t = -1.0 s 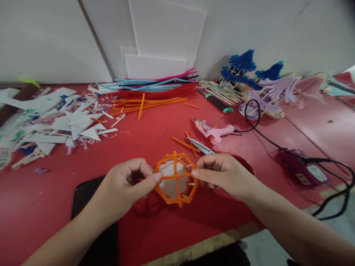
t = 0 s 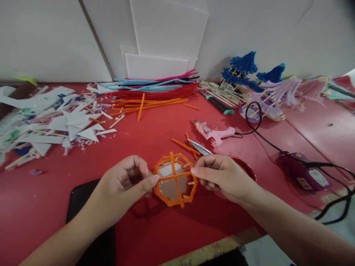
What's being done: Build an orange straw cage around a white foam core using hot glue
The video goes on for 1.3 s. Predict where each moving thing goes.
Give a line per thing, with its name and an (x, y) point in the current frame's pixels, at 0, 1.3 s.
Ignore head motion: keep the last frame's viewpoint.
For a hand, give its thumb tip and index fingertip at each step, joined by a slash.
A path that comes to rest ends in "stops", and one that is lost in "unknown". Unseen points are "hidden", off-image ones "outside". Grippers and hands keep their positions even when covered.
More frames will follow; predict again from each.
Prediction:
left hand: (157, 177)/(146, 178) (158, 178)/(137, 182)
right hand: (189, 170)/(198, 177) (229, 137)/(221, 127)

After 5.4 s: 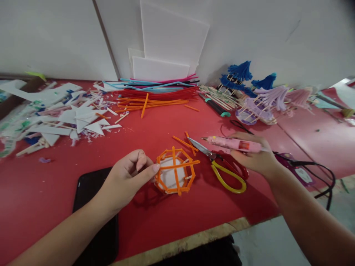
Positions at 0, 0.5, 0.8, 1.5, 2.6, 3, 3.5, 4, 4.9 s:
left hand: (161, 166)/(138, 172) (158, 165)/(137, 171) (158, 166)/(136, 172) (157, 166)/(136, 174) (156, 166)/(136, 173) (157, 168)/(136, 173) (160, 168)/(150, 172) (163, 165)/(153, 169) (163, 166)/(154, 169)

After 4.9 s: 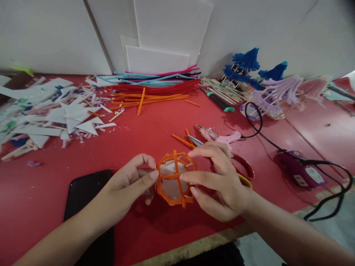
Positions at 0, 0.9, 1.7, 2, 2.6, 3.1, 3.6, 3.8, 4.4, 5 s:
orange cage with white foam core: (177, 180) (177, 180) (176, 178) (176, 178) (176, 178) (176, 178) (176, 178) (176, 178) (172, 174) (158, 166)
left hand: (160, 170)/(151, 172) (159, 169)/(153, 173) (139, 155)/(143, 150) (132, 148)/(130, 147) (136, 133)/(140, 128) (165, 148)/(171, 147) (120, 128)/(116, 141) (111, 126)/(111, 104) (155, 189)/(146, 160) (126, 158)/(135, 138)
right hand: (198, 185)/(185, 180) (201, 186)/(185, 181) (210, 156)/(211, 159) (207, 152)/(208, 161) (205, 140)/(196, 143) (194, 161)/(171, 150) (216, 138)/(207, 134) (230, 137)/(219, 127) (216, 146)/(199, 136) (230, 140)/(215, 127)

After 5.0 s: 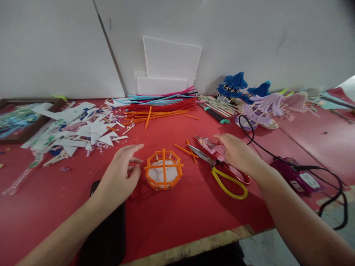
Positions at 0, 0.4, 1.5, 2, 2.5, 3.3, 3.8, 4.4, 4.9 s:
orange cage with white foam core: (164, 170) (170, 172) (157, 165) (159, 166) stops
pink hot glue gun: (213, 149) (212, 149) (216, 151) (217, 160) (226, 161) (209, 172) (205, 172) stops
left hand: (138, 163)/(145, 147) (183, 188)/(163, 154) (144, 166)/(145, 135) (156, 152)/(161, 148) (152, 152)/(161, 150) (164, 161)/(168, 160) (164, 162)/(163, 166) (164, 162)/(164, 164) (163, 161)/(164, 163)
right hand: (228, 148)/(213, 137) (231, 152)/(215, 143) (215, 157)/(208, 153) (214, 165)/(205, 157) (217, 162)/(215, 156) (214, 176)/(203, 165) (210, 178)/(201, 170) (207, 177)/(201, 169) (207, 175)/(202, 171)

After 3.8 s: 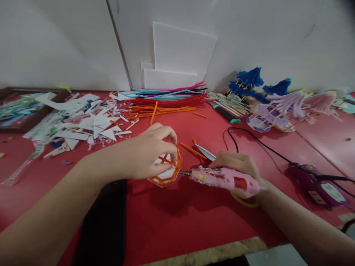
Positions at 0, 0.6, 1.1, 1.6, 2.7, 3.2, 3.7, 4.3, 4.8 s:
orange cage with white foam core: (165, 168) (165, 168) (164, 167) (165, 168) (165, 168) (166, 168) (167, 168) (163, 164) (175, 174)
pink hot glue gun: (223, 178) (220, 177) (220, 176) (220, 176) (221, 177) (226, 177) (233, 172) (228, 148) (231, 144)
left hand: (170, 162)/(168, 166) (170, 162)/(170, 164) (169, 160)/(170, 163) (167, 160)/(169, 163) (167, 160)/(170, 165) (175, 157)/(174, 159) (175, 157)/(174, 154) (154, 189)/(156, 136) (171, 215)/(162, 147)
right hand: (222, 183)/(211, 173) (218, 181)/(210, 172) (218, 180)/(212, 173) (218, 179)/(214, 175) (219, 179)/(215, 175) (223, 179)/(217, 174) (224, 170)/(220, 165) (243, 144)/(233, 135) (200, 169)/(194, 170)

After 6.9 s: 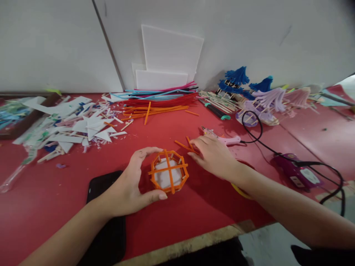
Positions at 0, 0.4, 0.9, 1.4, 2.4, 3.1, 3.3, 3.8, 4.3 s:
orange cage with white foam core: (169, 172) (168, 174) (174, 186) (174, 186) (176, 186) (175, 186) (174, 179) (173, 174) (173, 175)
short orange straw: (185, 146) (190, 138) (170, 171) (173, 176) (177, 182) (176, 181) (175, 176) (174, 171) (174, 171)
left hand: (165, 194)/(158, 150) (172, 209)/(153, 157) (156, 175)/(158, 173) (159, 185)/(158, 188) (163, 191)/(145, 191) (161, 189)/(150, 188) (159, 182)/(146, 177) (160, 172)/(142, 169) (158, 174)/(140, 172)
right hand: (192, 152)/(193, 148) (197, 141)/(194, 143) (182, 171)/(178, 172) (182, 176)/(179, 174) (195, 172)/(193, 165) (191, 174)/(194, 178) (191, 171)/(195, 175) (191, 168)/(197, 174) (197, 163)/(199, 170)

